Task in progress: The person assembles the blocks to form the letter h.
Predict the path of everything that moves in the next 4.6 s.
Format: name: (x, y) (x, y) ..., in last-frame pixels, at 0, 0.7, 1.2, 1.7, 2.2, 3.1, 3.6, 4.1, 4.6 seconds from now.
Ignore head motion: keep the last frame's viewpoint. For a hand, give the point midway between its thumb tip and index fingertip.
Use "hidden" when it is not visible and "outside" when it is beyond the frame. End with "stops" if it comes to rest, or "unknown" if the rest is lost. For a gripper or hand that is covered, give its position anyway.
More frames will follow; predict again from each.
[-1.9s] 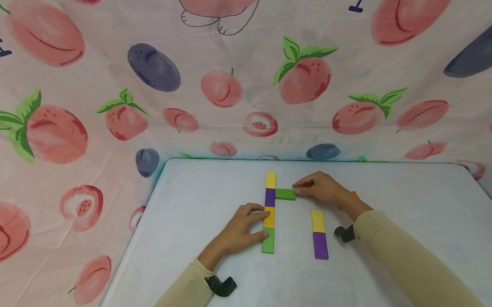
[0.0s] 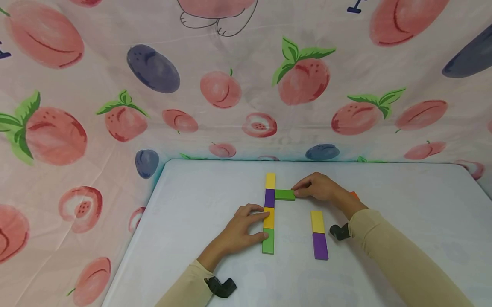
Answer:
small green square block: hidden hidden (336, 193) (336, 193) (336, 193) (337, 194) (329, 191) (315, 191) (307, 193)
right hand: (294, 191) (296, 187) (316, 173) (332, 186) (335, 191) (335, 195) (328, 189) (314, 188) (306, 191)

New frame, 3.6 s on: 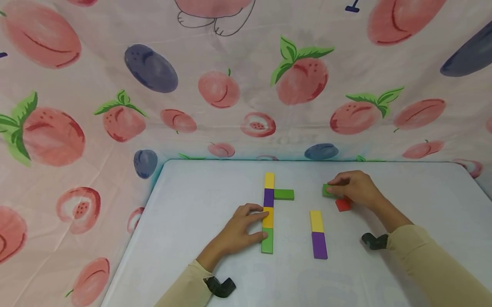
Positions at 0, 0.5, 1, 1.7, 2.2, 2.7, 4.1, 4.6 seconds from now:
small green square block: (328, 190) (314, 190) (306, 193) (302, 196) stops
right hand: (327, 189) (313, 187) (305, 190) (301, 192) (300, 192) (300, 192) (297, 195) (294, 193)

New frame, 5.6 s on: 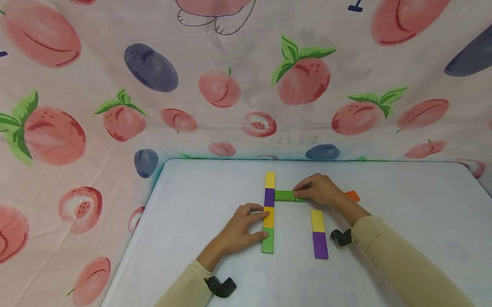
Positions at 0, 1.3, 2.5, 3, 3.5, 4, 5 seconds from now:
red square block: hidden hidden (344, 207) (344, 207) (343, 207) (342, 204) (326, 194)
right hand: (294, 193) (294, 194) (316, 182) (341, 198) (342, 207) (342, 206) (326, 195)

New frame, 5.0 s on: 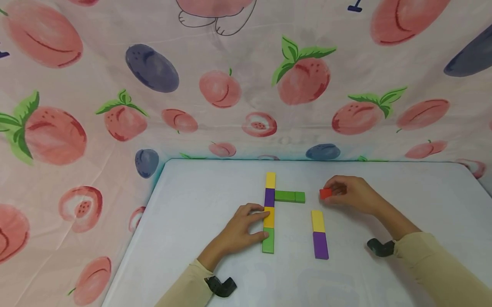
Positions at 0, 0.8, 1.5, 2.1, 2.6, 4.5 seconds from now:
red square block: (326, 194) (313, 197) stops
right hand: (326, 195) (314, 193) (313, 193) (315, 196) stops

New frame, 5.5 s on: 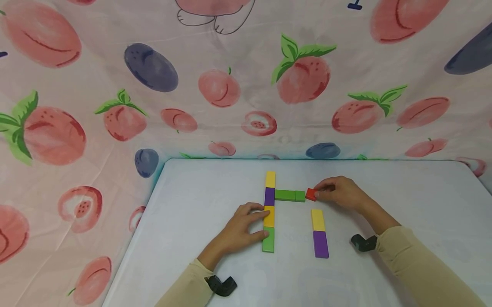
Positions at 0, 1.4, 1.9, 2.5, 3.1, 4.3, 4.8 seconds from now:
orange square block: hidden (355, 198) (339, 200) (326, 201) (320, 203) (316, 205) (316, 205)
right hand: (316, 192) (350, 198) (337, 196) (325, 197) (319, 200) (317, 200) (316, 193)

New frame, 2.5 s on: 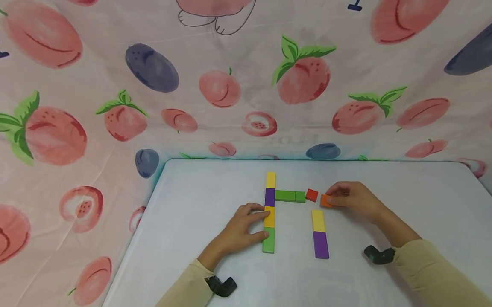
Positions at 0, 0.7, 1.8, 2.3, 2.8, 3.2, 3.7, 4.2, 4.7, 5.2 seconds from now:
orange square block: (326, 201) (320, 203) (316, 205) stops
right hand: (325, 198) (319, 201) (317, 201) (316, 194) (317, 196) (320, 203) (320, 205) (317, 195) (316, 195) unknown

